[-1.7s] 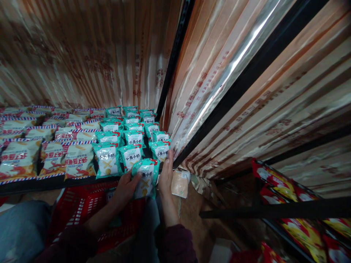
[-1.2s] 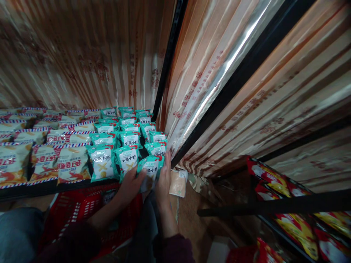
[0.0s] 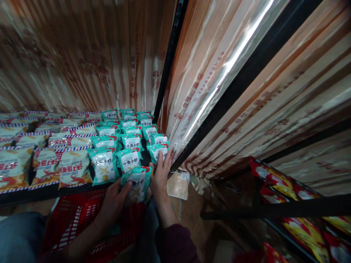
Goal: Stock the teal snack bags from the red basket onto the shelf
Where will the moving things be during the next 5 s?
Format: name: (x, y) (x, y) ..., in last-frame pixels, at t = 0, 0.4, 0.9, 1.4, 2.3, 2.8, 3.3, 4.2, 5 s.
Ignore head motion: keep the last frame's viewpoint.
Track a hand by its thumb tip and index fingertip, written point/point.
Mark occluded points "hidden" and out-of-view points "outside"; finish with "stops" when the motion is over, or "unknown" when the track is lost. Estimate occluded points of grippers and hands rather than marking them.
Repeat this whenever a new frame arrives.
teal snack bag: (137, 186) (139, 185) (141, 184) (145, 180) (147, 178) (147, 179) (143, 178) (161, 162) (158, 168)
left hand: (133, 180)/(137, 180) (136, 180)/(139, 180) (138, 179)/(142, 177) (143, 174)/(146, 176) (143, 173)/(144, 173) (143, 174)/(143, 176) (138, 174)/(139, 176) (157, 162)/(157, 160) (155, 170)/(149, 158)
right hand: (153, 163)/(160, 150) (155, 159)/(166, 149) (151, 158)/(168, 147) (150, 159)/(165, 147) (154, 156)/(166, 146) (153, 159)/(168, 146) (169, 162)/(174, 150) (162, 185)/(163, 173) (157, 181)/(167, 169)

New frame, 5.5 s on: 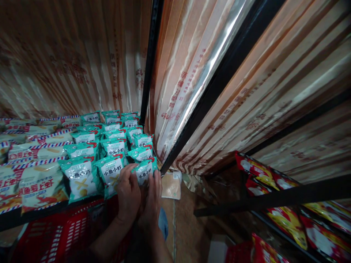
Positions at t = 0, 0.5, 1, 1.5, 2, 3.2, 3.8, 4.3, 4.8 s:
teal snack bag: (145, 173) (144, 166) (149, 163) (152, 160) (150, 161) (147, 162) (144, 164) (143, 164) (141, 160)
left hand: (132, 171)/(138, 167) (131, 166)/(135, 159) (141, 161)/(138, 148) (141, 174)/(140, 161) (143, 181)/(141, 168) (141, 173)/(134, 160) (141, 172)/(132, 161) (140, 171)/(130, 161) (140, 170)/(129, 161)
right hand: (143, 191)/(152, 175) (137, 192)/(148, 178) (138, 189)/(152, 173) (143, 185)/(146, 170) (144, 186)/(150, 172) (145, 169)/(162, 157) (157, 139)/(160, 139) (158, 135)/(149, 138) (157, 137)/(148, 139)

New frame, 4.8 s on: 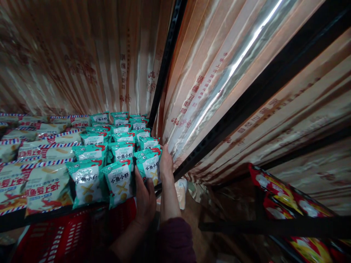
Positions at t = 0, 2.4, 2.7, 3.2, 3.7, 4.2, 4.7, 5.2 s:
teal snack bag: (150, 167) (156, 168) (157, 165) (156, 164) (152, 165) (156, 171) (155, 170) (154, 168)
right hand: (167, 145)/(157, 145) (156, 174)/(169, 160) (159, 169)/(169, 156) (157, 160)/(172, 147) (155, 150)/(159, 141) (153, 133)/(155, 139) (155, 132)/(153, 137) (163, 192)/(162, 173)

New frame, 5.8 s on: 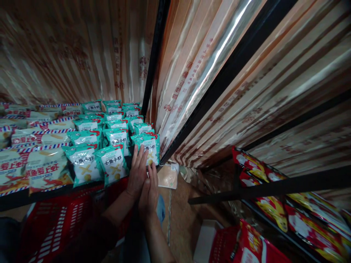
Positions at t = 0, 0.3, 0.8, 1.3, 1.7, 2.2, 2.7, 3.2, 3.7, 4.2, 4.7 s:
teal snack bag: (112, 164) (112, 164) (111, 162) (123, 158) (123, 157) (124, 156) (126, 155) (123, 156) stops
left hand: (148, 164)/(149, 151) (143, 163)/(149, 152) (121, 182)/(123, 168) (122, 176)/(127, 163) (123, 174)/(129, 162) (126, 172)/(131, 160) (128, 172)/(133, 159) (130, 174)/(131, 163) (128, 170)/(134, 159) stops
right hand: (148, 181)/(149, 167) (149, 173)/(153, 159) (142, 161)/(153, 149) (143, 156)/(155, 146) (140, 152)/(153, 142) (143, 150)/(153, 140) (144, 150)/(154, 141) (138, 155)/(151, 144) (143, 155)/(151, 143) stops

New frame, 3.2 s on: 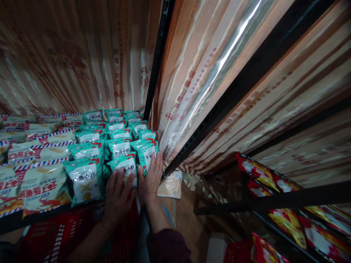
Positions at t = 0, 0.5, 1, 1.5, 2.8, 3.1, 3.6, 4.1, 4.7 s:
left hand: (132, 188)/(134, 177) (130, 184)/(137, 172) (129, 186)/(136, 174) (129, 187)/(136, 173) (127, 186)/(136, 174) (130, 189)/(138, 176) (130, 193)/(139, 180) (124, 203)/(132, 187) (127, 197)/(133, 182)

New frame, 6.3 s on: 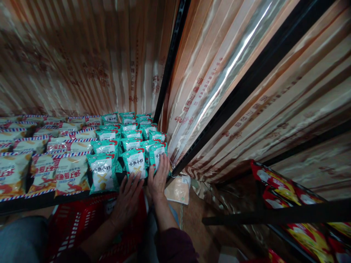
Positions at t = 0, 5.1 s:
teal snack bag: (158, 156) (154, 167)
teal snack bag: (135, 164) (132, 170)
left hand: (136, 195)/(144, 181) (95, 221)/(94, 221)
right hand: (153, 166)/(162, 156) (88, 251)/(97, 227)

